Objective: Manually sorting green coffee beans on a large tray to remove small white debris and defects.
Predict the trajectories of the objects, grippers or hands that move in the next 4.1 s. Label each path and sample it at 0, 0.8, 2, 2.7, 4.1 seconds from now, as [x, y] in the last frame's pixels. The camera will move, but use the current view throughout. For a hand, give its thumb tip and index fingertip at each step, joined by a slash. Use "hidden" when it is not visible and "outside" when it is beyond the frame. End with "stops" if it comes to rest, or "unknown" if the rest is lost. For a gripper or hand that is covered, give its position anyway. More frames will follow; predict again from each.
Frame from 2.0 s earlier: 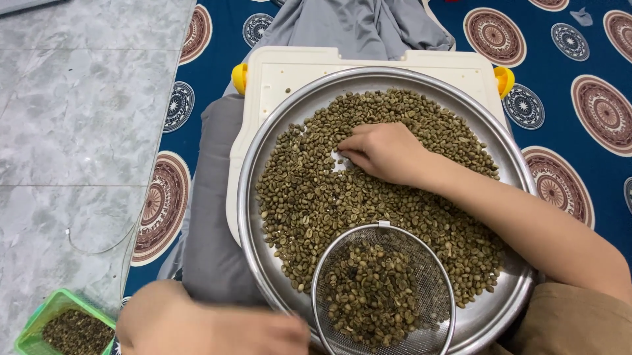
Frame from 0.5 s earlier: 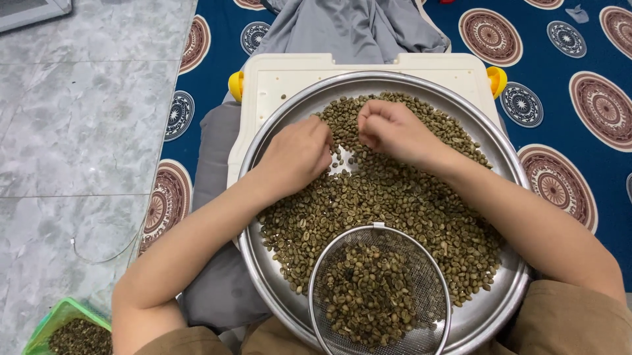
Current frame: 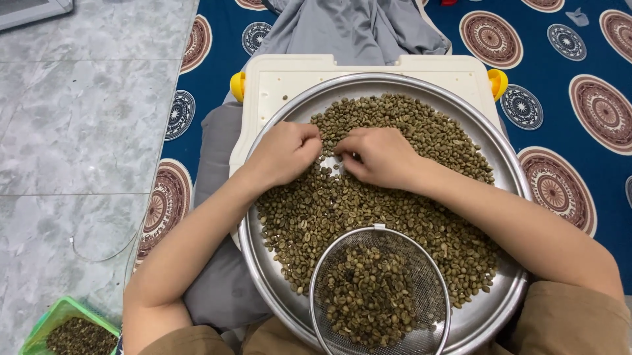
left hand: [311, 141]/[317, 158] [325, 159]/[326, 154] [343, 142]/[346, 140] [345, 140]/[350, 140] [346, 150]/[349, 148]
right hand: [348, 158]/[343, 154] [379, 142]/[382, 142] [379, 146]/[369, 142] [371, 148]/[371, 144] [367, 155]/[363, 151]

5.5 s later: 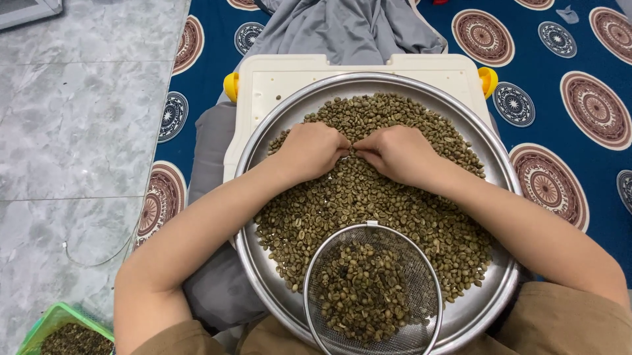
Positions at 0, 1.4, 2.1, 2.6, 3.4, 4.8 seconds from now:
left hand: [337, 148]/[342, 150] [332, 127]/[332, 140] [339, 137]/[344, 137] [329, 142]/[327, 141] [333, 143]/[334, 139] [339, 126]/[340, 124]
right hand: [366, 153]/[356, 148] [348, 149]/[341, 146] [387, 112]/[377, 110] [373, 146]/[370, 148] [370, 131]/[358, 124] [367, 132]/[362, 129]

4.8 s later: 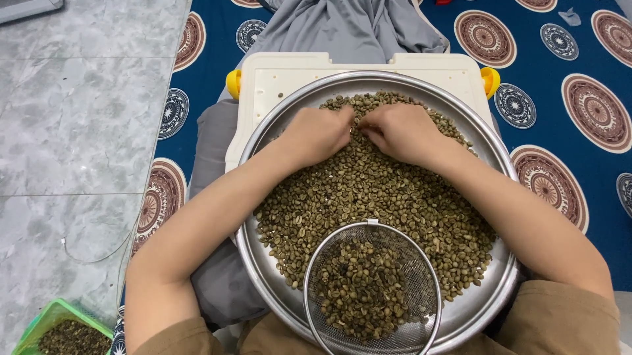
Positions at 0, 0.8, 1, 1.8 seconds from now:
left hand: [343, 124]/[344, 121] [328, 124]/[337, 126] [330, 123]/[337, 121] [327, 132]/[339, 130]
right hand: [371, 130]/[365, 127] [358, 128]/[352, 123] [361, 126]/[359, 123] [365, 131]/[358, 122]

